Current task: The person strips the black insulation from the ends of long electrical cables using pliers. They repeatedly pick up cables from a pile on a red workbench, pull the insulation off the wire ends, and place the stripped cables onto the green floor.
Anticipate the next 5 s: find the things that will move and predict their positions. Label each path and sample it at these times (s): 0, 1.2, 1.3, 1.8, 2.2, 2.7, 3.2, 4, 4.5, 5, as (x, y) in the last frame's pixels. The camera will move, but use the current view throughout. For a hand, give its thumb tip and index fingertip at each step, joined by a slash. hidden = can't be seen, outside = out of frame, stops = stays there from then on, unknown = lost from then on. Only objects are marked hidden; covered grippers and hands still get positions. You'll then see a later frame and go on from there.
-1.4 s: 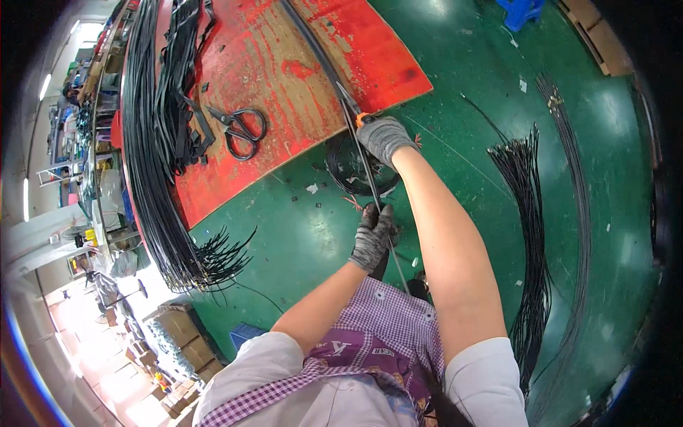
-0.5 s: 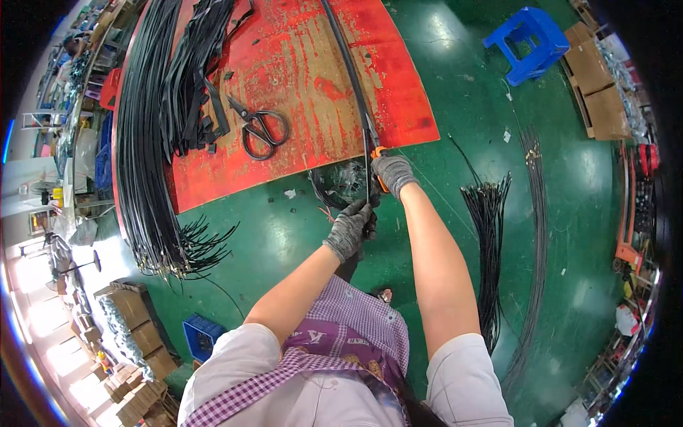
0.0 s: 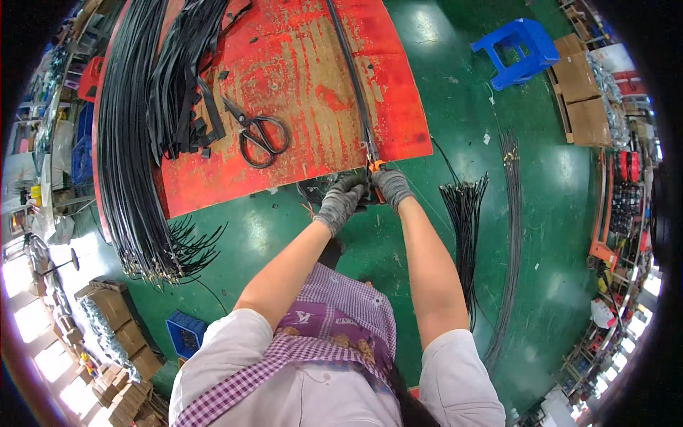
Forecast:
orange-handled pliers: (374, 163) (375, 144) (371, 146) (372, 148) (377, 137) (381, 138) (379, 138) (382, 137) (386, 134) (394, 135)
long black sleeved cable: (351, 73) (339, 52) (330, 55) (325, 12) outside outside outside (344, 37) (331, 26) outside
left hand: (361, 188)/(365, 182) (356, 145)/(352, 141) (356, 144)/(353, 142) (367, 139)/(360, 142) (373, 171)/(371, 170) (372, 172)/(374, 169) (380, 180)/(373, 170) (378, 179)/(375, 169) (383, 171)/(381, 170) (374, 160)/(371, 163)
right hand: (372, 176)/(372, 179) (376, 159)/(378, 168) (376, 159)/(378, 168) (376, 157)/(377, 161) (371, 150)/(375, 158) (375, 142)/(374, 147) (370, 146)/(368, 149) (382, 150)/(380, 150) (386, 145)/(389, 147) (385, 148)/(386, 148)

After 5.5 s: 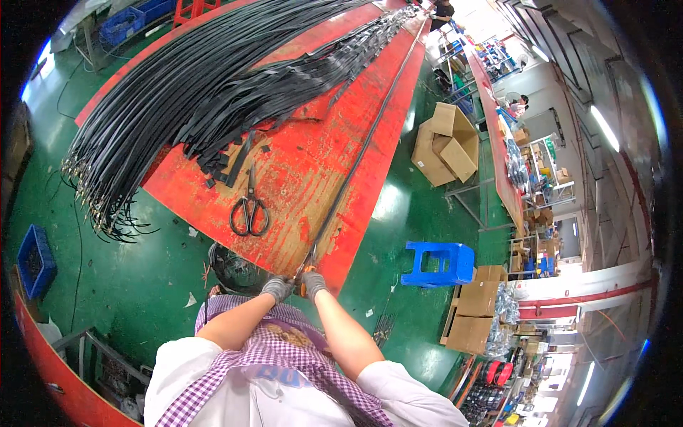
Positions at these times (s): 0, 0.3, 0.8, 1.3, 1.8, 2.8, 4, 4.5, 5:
orange-handled pliers: (307, 271) (309, 273) (298, 210) (294, 196) stops
large black scissors: (250, 207) (250, 207) (250, 207) (250, 209) (300, 312) (286, 317) (281, 314) stops
long black sleeved cable: (366, 142) (367, 144) (352, 158) (343, 185) (336, 207) (325, 226) (339, 203) (341, 192) (341, 193)
thin pull wire: hidden hidden hidden (294, 295) (284, 306) hidden hidden hidden hidden
left hand: (293, 283)/(290, 282) (295, 282)/(291, 282) (291, 293)/(292, 292) (284, 315)/(284, 307) (271, 328)/(267, 319) (270, 343)/(270, 339) stops
right hand: (303, 274)/(303, 276) (305, 282)/(304, 280) (290, 222)/(296, 225) (247, 228)/(267, 206) (291, 311)/(299, 306) (286, 304)/(281, 308) stops

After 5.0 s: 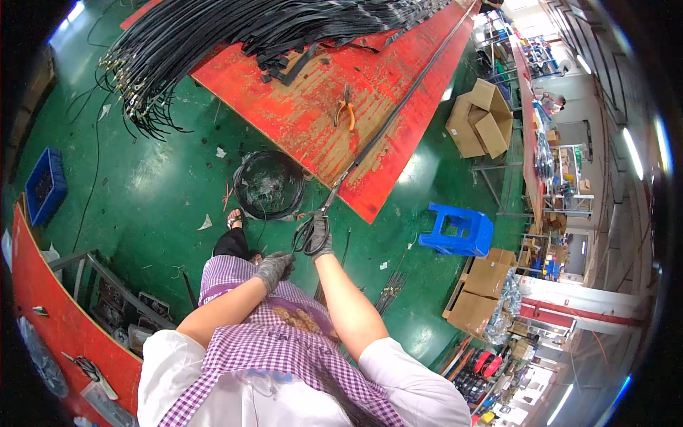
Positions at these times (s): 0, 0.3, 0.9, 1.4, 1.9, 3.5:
large black scissors: (315, 222) (316, 223) (317, 222) (318, 220) (320, 221) (331, 278)
long black sleeved cable: (398, 109) (400, 108) (400, 107) (404, 104) (397, 114) (382, 129)
right hand: (318, 212)/(310, 216) (318, 212)/(310, 215) (318, 212)/(310, 215) (320, 210)/(314, 216) (322, 209)/(315, 213) (329, 282)/(331, 277)

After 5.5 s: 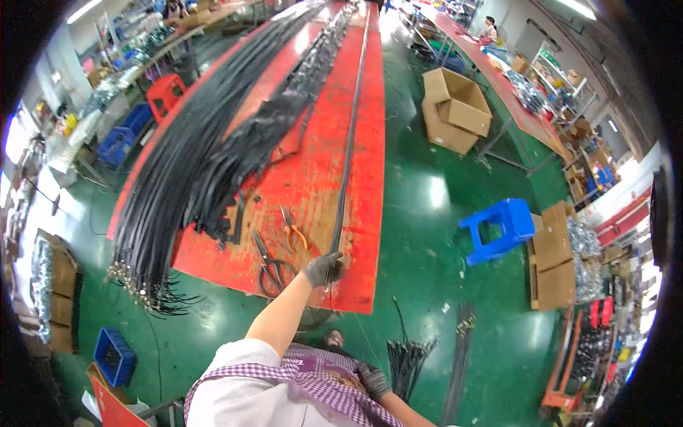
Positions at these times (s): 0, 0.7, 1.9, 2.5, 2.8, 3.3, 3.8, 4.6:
long black sleeved cable: (348, 160) (114, 79) (169, 220) (170, 244) (175, 238) hidden hidden hidden
flat black sleeve strip: hidden hidden hidden hidden hidden (253, 162) (253, 162) (276, 156)
thin pull wire: (363, 331) (328, 306) hidden (244, 318) (250, 320) hidden hidden (210, 289)
left hand: (339, 255)/(341, 256) (71, 132)/(100, 113) (167, 303)/(165, 297) (162, 311)/(162, 308) (163, 312)/(164, 311) (167, 316)/(170, 317) (209, 294)/(216, 298) (233, 262)/(231, 260)
right hand: (358, 368)/(355, 372) (326, 318)/(325, 325) (255, 339)/(260, 337) (248, 334)/(257, 342) (256, 340)/(260, 342) (251, 343)/(253, 334) (241, 316)/(244, 311) (267, 164)/(279, 171)

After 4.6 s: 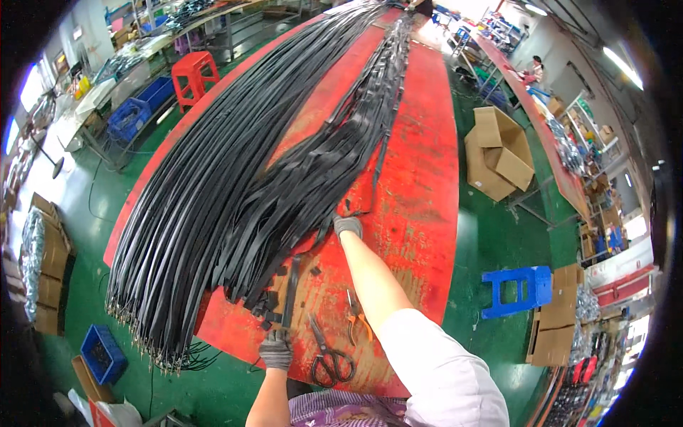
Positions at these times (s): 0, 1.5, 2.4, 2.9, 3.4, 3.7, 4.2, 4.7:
flat black sleeve strip: (354, 213) (359, 235) (359, 235) (359, 235) (359, 235) (359, 235) hidden hidden
flat black sleeve strip: (381, 160) (361, 155) (454, 167) (447, 174) (422, 267) (421, 308) (421, 308) hidden
thin pull wire: (254, 365) hidden (258, 359) (257, 359) (255, 357) (278, 367) (363, 417) hidden
left hand: (284, 336)/(281, 332) (292, 340)/(290, 334) (287, 331)/(282, 328) (285, 330)/(279, 324) (282, 326)/(276, 321) (272, 316)/(267, 304) (364, 416)/(359, 410) outside
right hand: (335, 213)/(345, 222) (337, 161)/(340, 167) (460, 186)/(456, 180) (414, 273)/(419, 271) (385, 352)/(380, 355) (368, 380)/(368, 378) outside outside

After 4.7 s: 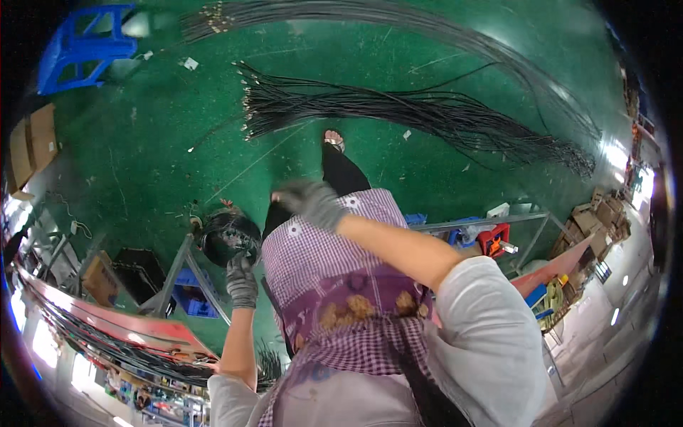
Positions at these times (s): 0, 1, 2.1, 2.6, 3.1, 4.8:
black cables with ring terminals: (352, 90) (375, 93) (285, 53) (234, 107) (227, 141) (225, 187)
left hand: (244, 264)/(244, 254) (254, 86)/(253, 82) (265, 101)/(264, 96) (179, 134)/(179, 130) (140, 238)/(139, 236) (188, 301)/(186, 303)
right hand: (284, 208)/(280, 198) (408, 89)/(409, 90) (295, 74)/(293, 70) (287, 126)/(279, 132) (284, 127)/(281, 132) (238, 74)/(234, 72)

